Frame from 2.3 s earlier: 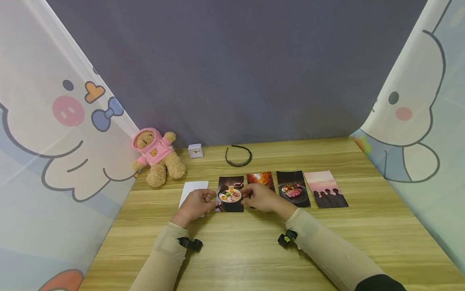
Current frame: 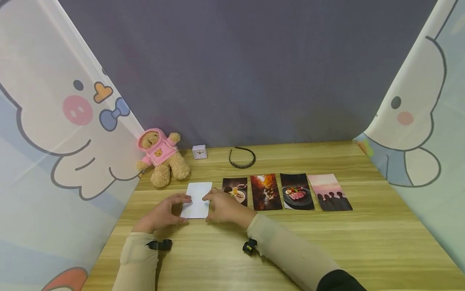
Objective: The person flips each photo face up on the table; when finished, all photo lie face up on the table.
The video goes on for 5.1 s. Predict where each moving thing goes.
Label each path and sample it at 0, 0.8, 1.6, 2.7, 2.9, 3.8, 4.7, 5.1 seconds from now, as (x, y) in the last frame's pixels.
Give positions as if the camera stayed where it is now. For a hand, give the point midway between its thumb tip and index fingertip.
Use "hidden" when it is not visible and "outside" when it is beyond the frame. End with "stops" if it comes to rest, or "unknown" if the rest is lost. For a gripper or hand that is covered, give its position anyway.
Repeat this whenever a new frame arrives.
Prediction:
sunset road photo with white back: (197, 200) (197, 200) (198, 196) (192, 190) (191, 191) (194, 186) (199, 169) (201, 171)
left hand: (186, 216) (187, 215) (185, 210) (181, 195) (181, 194) (181, 194) (187, 181) (190, 183)
right hand: (200, 213) (199, 218) (199, 215) (202, 190) (203, 187) (206, 184) (211, 180) (214, 182)

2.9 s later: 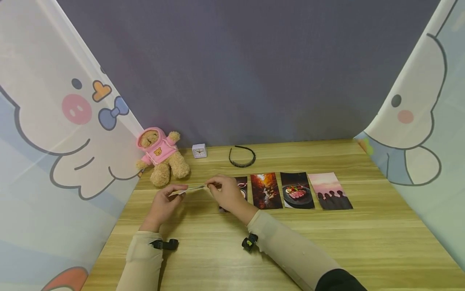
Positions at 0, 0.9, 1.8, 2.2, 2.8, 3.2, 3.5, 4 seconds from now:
sunset road photo with white back: (190, 190) (193, 185) (198, 169) (201, 171) (202, 172) (206, 176) stops
left hand: (181, 194) (180, 194) (186, 181) stops
right hand: (203, 186) (206, 183) (211, 179) (213, 182) (214, 179) (217, 175) stops

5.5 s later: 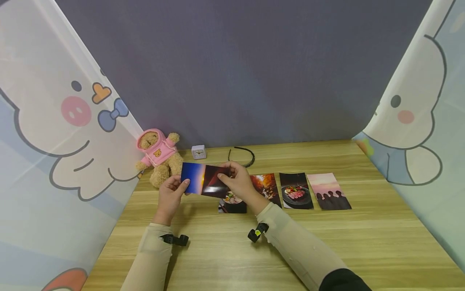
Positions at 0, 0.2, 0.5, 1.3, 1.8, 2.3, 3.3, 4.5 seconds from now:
sunset road photo with white back: (205, 180) (204, 183) (201, 186) (202, 172) (200, 171) (199, 172) (198, 183) (201, 197)
left hand: (184, 183) (183, 183) (182, 182) (186, 183) (185, 183) (183, 180) (184, 188) (185, 202)
right hand: (216, 173) (215, 175) (213, 183) (215, 182) (213, 181) (213, 181) (210, 192) (207, 203)

